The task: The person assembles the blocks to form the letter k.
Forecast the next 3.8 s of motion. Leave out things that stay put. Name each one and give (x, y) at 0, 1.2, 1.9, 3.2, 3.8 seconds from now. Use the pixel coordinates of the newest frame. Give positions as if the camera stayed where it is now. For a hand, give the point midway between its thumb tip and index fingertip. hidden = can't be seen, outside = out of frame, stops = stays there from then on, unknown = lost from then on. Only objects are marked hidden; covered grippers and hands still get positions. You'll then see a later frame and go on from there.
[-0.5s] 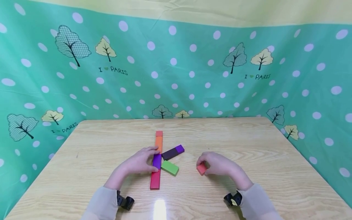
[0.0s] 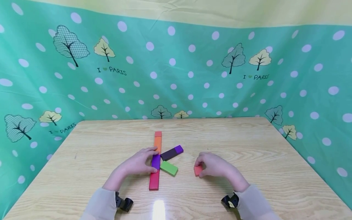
small coral-red square block: (198, 170) (191, 172) (186, 172) (180, 173) (180, 173)
right hand: (196, 174) (189, 175) (184, 176) (177, 177) (177, 177)

